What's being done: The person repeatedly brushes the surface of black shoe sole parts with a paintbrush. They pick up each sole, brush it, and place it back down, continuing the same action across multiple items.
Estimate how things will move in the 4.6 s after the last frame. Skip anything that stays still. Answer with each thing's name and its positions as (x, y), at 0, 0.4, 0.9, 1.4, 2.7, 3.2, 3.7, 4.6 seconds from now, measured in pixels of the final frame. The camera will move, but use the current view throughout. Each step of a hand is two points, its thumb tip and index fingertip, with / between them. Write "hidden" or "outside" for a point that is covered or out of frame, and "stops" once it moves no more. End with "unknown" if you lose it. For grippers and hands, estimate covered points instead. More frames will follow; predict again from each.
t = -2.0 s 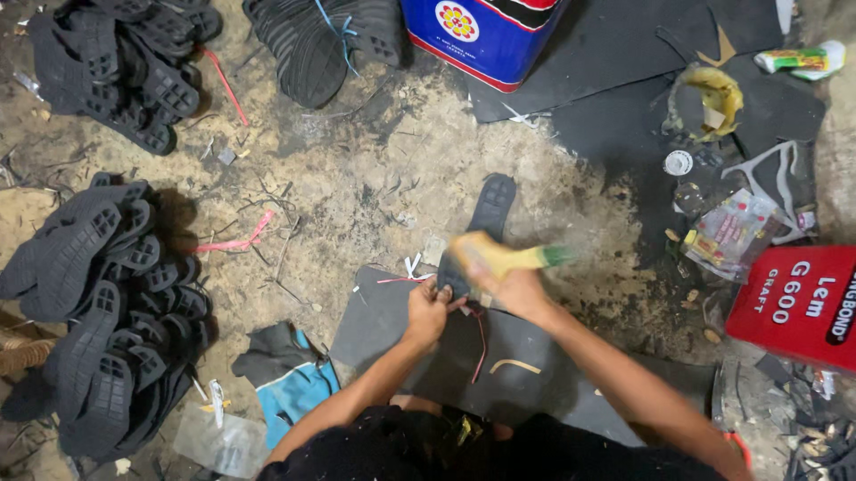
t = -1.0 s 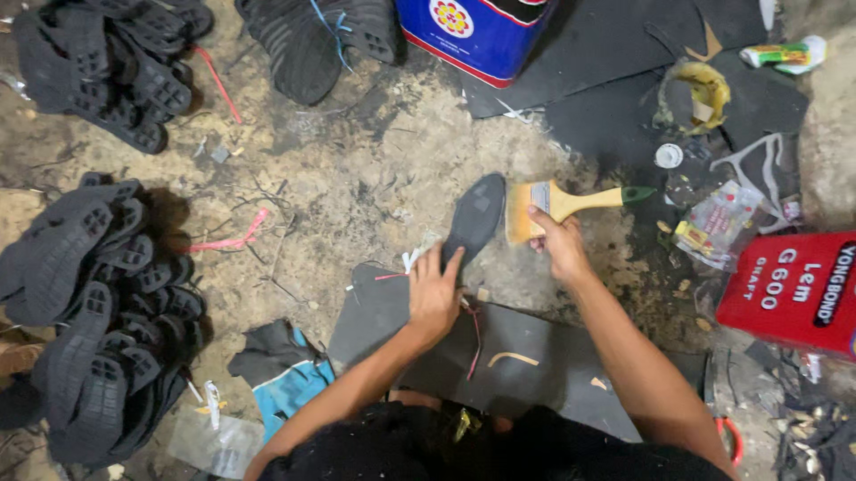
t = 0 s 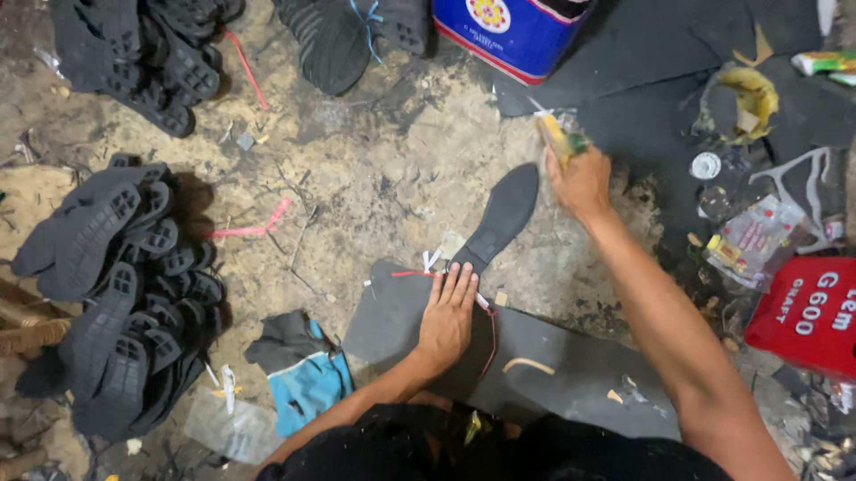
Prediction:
wooden paintbrush with green tip: (560, 140) (513, 207) (505, 218) (588, 243) (556, 278) stops
black shoe sole: (498, 222) (486, 238) (491, 232) (506, 214) hidden hidden hidden hidden
bundle of black soles with blue string: (348, 32) (348, 32) (348, 32) (348, 32) (348, 32) outside (365, 72) (367, 145)
red-handled scissors: (739, 453) (739, 453) (739, 453) (739, 453) hidden hidden hidden (416, 189)
left hand: (468, 311)/(472, 274) (461, 310)/(463, 277) (457, 311)/(461, 277) (481, 277)/(478, 242) (392, 201)/(395, 193) (373, 62)/(338, 29) (346, 123)/(339, 97) (341, 302)/(347, 282)
right hand: (539, 161)/(548, 151) (510, 208)/(519, 201) (504, 222)/(510, 214) (561, 245)/(562, 251) unknown

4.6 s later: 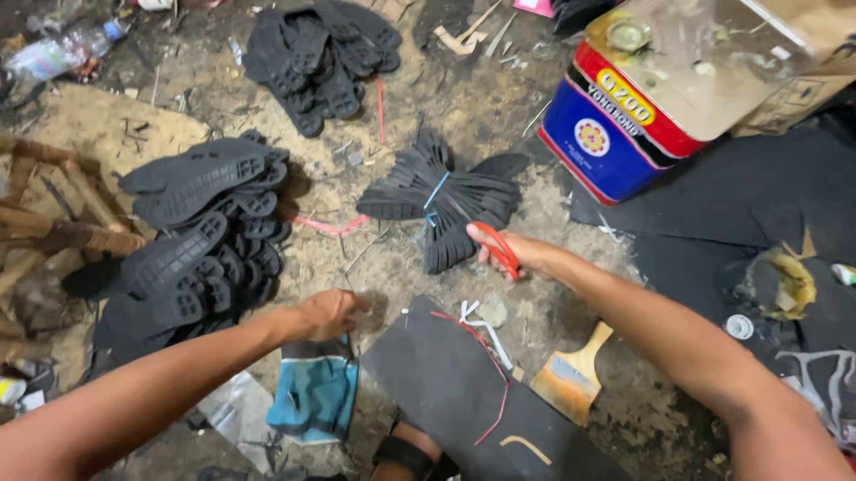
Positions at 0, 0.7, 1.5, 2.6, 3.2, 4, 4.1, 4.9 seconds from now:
wooden paintbrush with green tip: (574, 374) (574, 374) (574, 374) (569, 368) (597, 380) (593, 294) (518, 340) (527, 342)
red-handled scissors: (487, 243) (561, 314) outside hidden outside stops
small stack of black soles: hidden hidden hidden (426, 275) (456, 272) stops
black shoe sole: hidden hidden hidden hidden (490, 286) (535, 328) (544, 322) (544, 324)
left hand: (353, 324)/(365, 309) (390, 274)/(401, 267) (412, 244)/(446, 232) (367, 289)/(377, 267) (474, 287)/(471, 290) (476, 395)/(498, 363) stops
right hand: (472, 228)/(484, 263) (550, 311)/(560, 317) outside (543, 383)/(587, 359) (562, 388)/(574, 389) (553, 302)/(555, 281) (523, 332)/(527, 318) (530, 342)/(528, 325)

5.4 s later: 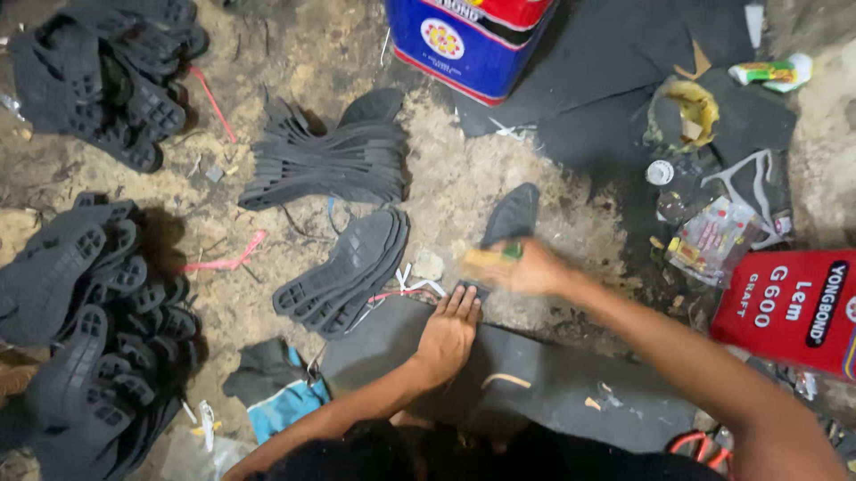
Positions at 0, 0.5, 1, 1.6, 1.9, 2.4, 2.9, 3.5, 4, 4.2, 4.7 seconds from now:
wooden paintbrush with green tip: (491, 258) (613, 228) (600, 235) (467, 259) (522, 195) (599, 196) (636, 224) (654, 220) (669, 217) (658, 216) (557, 235)
black shoe sole: (502, 235) (516, 250) (493, 239) (495, 229) (485, 241) (492, 233) (378, 158) (491, 233) (91, 221) (471, 225) (464, 251)
left hand: (469, 331)/(474, 299) (534, 229)/(523, 213) (473, 299)/(459, 258) (462, 327)/(468, 291) (463, 327)/(469, 290) (470, 291)/(455, 258) (369, 198)/(368, 176) (458, 271)/(470, 242) (270, 258)/(226, 247) (450, 283)/(466, 250) (438, 282)/(440, 269)
right hand: (492, 246)/(498, 234) (578, 222)/(593, 207) (559, 239)/(572, 229) (470, 249)/(459, 234) (501, 216)/(498, 199) (566, 186)/(578, 182) (606, 210)/(629, 200) (617, 206)/(633, 191) (637, 205)/(656, 190) (627, 203)/(647, 188) (523, 238)/(531, 224)

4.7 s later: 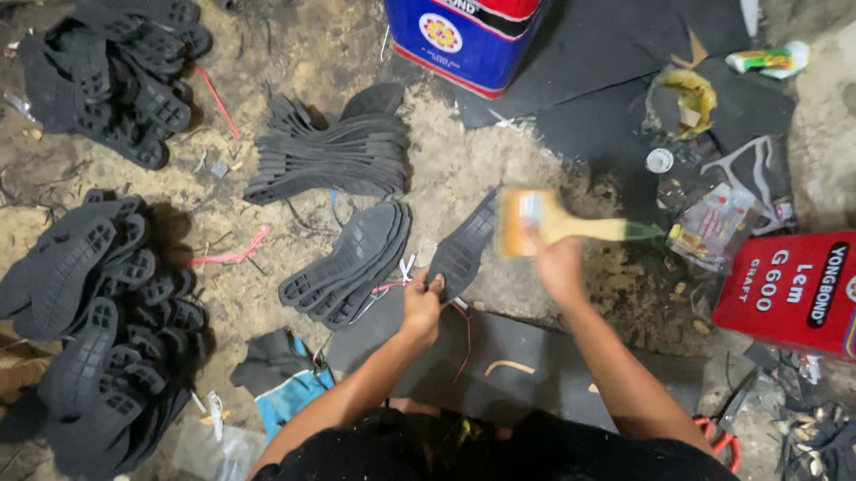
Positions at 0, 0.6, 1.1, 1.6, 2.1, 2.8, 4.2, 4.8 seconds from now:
wooden paintbrush with green tip: (559, 226) (516, 197) (543, 218) (563, 221) (597, 221) (535, 181) (550, 162) (559, 151)
black shoe sole: (467, 244) (464, 251) (483, 208) (467, 201) (500, 214) (494, 227) (499, 215) (497, 218)
left hand: (441, 275)/(443, 263) (444, 280)/(448, 271) (473, 288)/(468, 239) (472, 268)/(460, 232) (476, 294)/(486, 258) (469, 306)/(471, 272) (456, 307)/(467, 274) (460, 308)/(467, 276)
right hand: (525, 229)/(533, 215) (502, 210)/(508, 192) (523, 212)/(517, 216) (530, 217)/(526, 220) (564, 214)/(575, 211) (514, 199)/(520, 186) (520, 189)/(529, 184) (550, 153)/(562, 143)

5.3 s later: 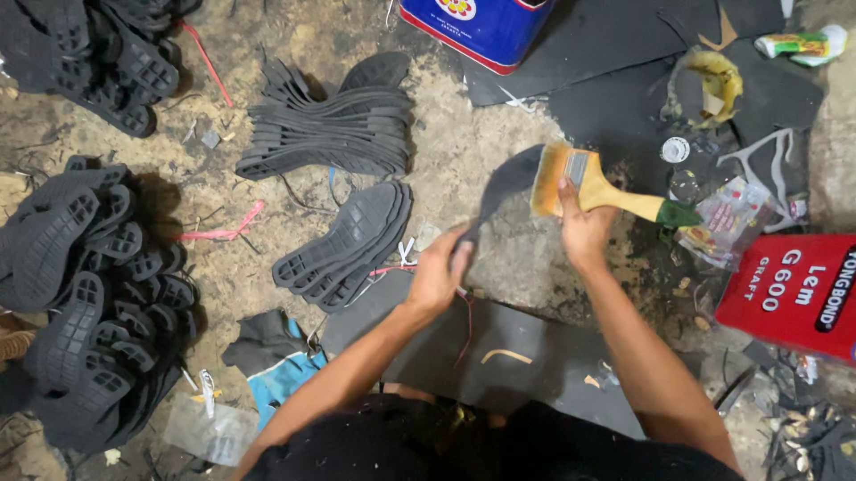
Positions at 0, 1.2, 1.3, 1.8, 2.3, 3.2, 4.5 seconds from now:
wooden paintbrush with green tip: (599, 192) (547, 175) (544, 181) (550, 179) (597, 196) (492, 237) (611, 163)
black shoe sole: (498, 187) (404, 208) (335, 201) (180, 187) stops
black shoe sole: hidden hidden hidden (357, 221) (488, 190) (508, 199) (512, 212)
left hand: (465, 248)/(463, 228) (375, 233)/(374, 206) (289, 231)/(287, 199) (309, 260)/(281, 245) (432, 207)/(436, 198) (470, 306)/(476, 270) (521, 198)/(506, 168)
right hand: (557, 185)/(565, 180) (528, 181)/(551, 195) (525, 189)/(547, 197) (530, 190)/(542, 185) (567, 209)/(570, 197) (500, 218)/(497, 203) (575, 154)/(582, 152)

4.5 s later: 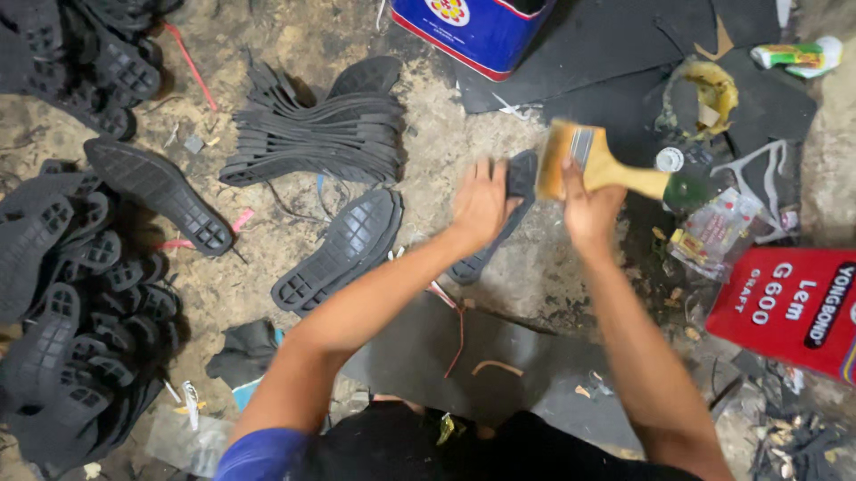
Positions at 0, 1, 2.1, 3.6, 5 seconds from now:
wooden paintbrush with green tip: (605, 171) (560, 149) (601, 177) (662, 208) (548, 145)
black shoe sole: (506, 218) (490, 211) (497, 209) (393, 139) (471, 230)
left hand: (514, 204)/(499, 174) (456, 305)/(462, 270) (471, 273)/(454, 232) (367, 170)/(367, 154) (436, 278)/(439, 269)
right hand: (569, 162)/(576, 159) (533, 172)/(540, 164) (569, 166)/(582, 162) (626, 196)/(650, 178) (518, 160)/(532, 160)

